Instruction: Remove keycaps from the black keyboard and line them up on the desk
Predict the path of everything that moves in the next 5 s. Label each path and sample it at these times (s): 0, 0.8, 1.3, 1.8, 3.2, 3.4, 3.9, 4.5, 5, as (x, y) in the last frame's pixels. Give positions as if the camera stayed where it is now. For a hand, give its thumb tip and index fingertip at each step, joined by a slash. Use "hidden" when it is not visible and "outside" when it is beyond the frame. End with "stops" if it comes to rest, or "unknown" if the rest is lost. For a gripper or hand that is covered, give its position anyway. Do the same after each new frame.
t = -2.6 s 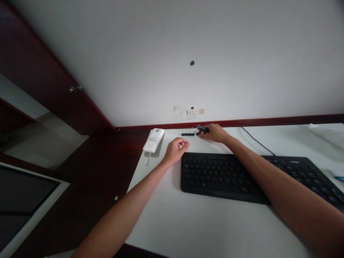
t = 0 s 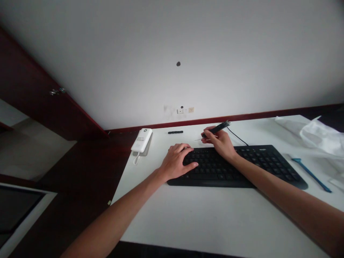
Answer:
black keycap puller tool: (217, 129) (216, 135) (214, 137) (213, 139) (212, 138) (211, 138) (211, 139) (208, 139) (209, 145)
left hand: (198, 164)/(195, 150) (198, 163)/(196, 150) (197, 160)/(196, 151) (195, 160)/(196, 151) (195, 152)/(195, 151) stops
right hand: (206, 130)/(205, 132) (199, 137)/(202, 138) (197, 140)/(201, 145) (197, 143)/(199, 146) (198, 142)/(203, 146) (198, 142)/(203, 146) (197, 143)/(202, 147) (193, 146)/(199, 151) (196, 153)/(194, 149)

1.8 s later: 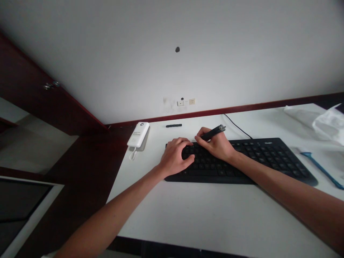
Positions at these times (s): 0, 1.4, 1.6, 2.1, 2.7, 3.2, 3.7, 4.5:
black keycap puller tool: (213, 133) (212, 132) (211, 132) (211, 133) (207, 133) (208, 140) (207, 135) (204, 131)
left hand: (193, 155)/(194, 146) (193, 147)/(193, 146) stops
right hand: (196, 137)/(198, 140) (197, 136)/(202, 141) (197, 136)/(202, 141) (196, 138)/(201, 142) (191, 141)/(198, 145) (194, 149)/(192, 144) (200, 146)/(193, 144) (197, 144)/(194, 141)

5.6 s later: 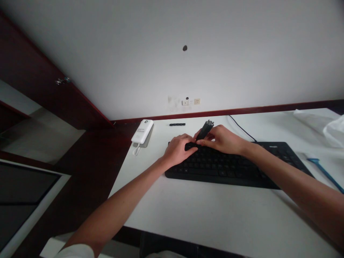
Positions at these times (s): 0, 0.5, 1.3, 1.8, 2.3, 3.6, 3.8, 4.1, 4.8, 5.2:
black keycap puller tool: (205, 130) (197, 144) (213, 121) (209, 137) (203, 145) (193, 120) (193, 120) (192, 120) (191, 121) (191, 118)
small black keycap: hidden hidden (199, 131) (202, 139) (195, 146) (187, 124) stops
left hand: (196, 148)/(197, 143) (195, 147)/(194, 146) (196, 144)/(193, 136) (176, 128)/(177, 132) (175, 127)/(177, 131) (175, 127)/(177, 131) (176, 127)/(177, 132) (180, 130)/(180, 135) stops
right hand: (198, 143)/(196, 140) (196, 149)/(190, 148) (200, 131)/(199, 128) (205, 139)/(201, 137) (202, 147)/(192, 145) (190, 124)/(188, 122) (191, 124)/(189, 122) (190, 124)/(189, 123) (189, 124)/(188, 123) (189, 121)/(187, 119)

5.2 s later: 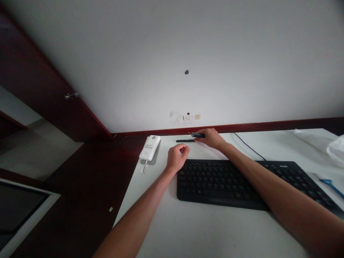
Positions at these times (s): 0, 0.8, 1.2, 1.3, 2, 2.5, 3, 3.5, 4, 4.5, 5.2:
black keycap puller tool: (198, 135) (231, 142) (229, 142) (227, 143) (222, 145) (224, 146) (231, 158) (225, 151) (223, 146) (223, 145) (235, 145)
left hand: (189, 147)/(189, 152) (194, 153)/(193, 157) (211, 166)/(211, 164) (211, 165)/(212, 163) (210, 165)/(209, 164) (211, 166)/(209, 164) (211, 165)/(209, 164) (210, 165)/(210, 162) (211, 165)/(211, 162) (211, 165)/(210, 163) (215, 167)/(215, 163)
right hand: (196, 138)/(194, 136) (225, 141)/(218, 149) (222, 144)/(217, 148) (221, 145)/(217, 149) (215, 152)/(214, 154) (220, 159)/(214, 155) (226, 167)/(216, 163) (217, 163)/(214, 160) (216, 158)/(215, 156) (217, 157)/(216, 155) (230, 157)/(222, 153)

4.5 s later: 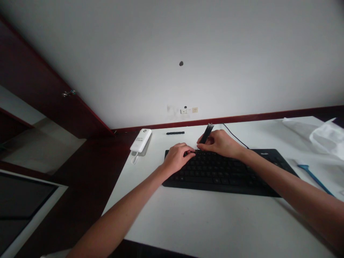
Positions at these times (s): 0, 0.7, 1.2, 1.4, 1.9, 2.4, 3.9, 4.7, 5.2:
black keycap puller tool: (206, 135) (215, 134) (213, 136) (212, 138) (214, 140) (214, 141) (210, 135) (210, 136) (209, 139)
right hand: (199, 146)/(200, 145) (208, 146)/(203, 142) (207, 148)/(204, 146) (207, 150)/(203, 148) (208, 151)/(202, 149) (208, 152)/(201, 149) (204, 148)/(203, 146) stops

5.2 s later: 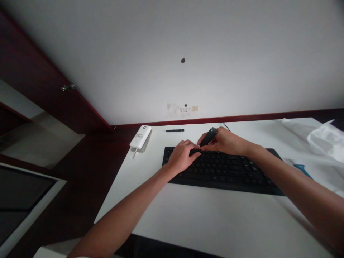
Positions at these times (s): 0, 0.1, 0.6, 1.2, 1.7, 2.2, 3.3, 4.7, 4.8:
black keycap puller tool: (209, 137) (208, 138) (207, 144) (212, 131) (209, 140) (199, 150) (191, 125) (194, 135) (192, 139)
small black keycap: hidden hidden hidden (203, 138) (203, 141) (192, 151) (186, 129) (184, 129) (184, 129)
left hand: (199, 153)/(200, 150) (200, 153)/(199, 150) (199, 153)/(198, 151) (200, 153)/(200, 150) (186, 145)/(190, 142) (176, 138)/(178, 138) stops
right hand: (202, 148)/(197, 147) (202, 149)/(198, 149) (202, 155)/(200, 153) (205, 141)/(201, 139) (205, 144)/(200, 143) (199, 152)/(193, 152) (190, 129)/(188, 128) (198, 145)/(198, 144) (199, 150)/(198, 148)

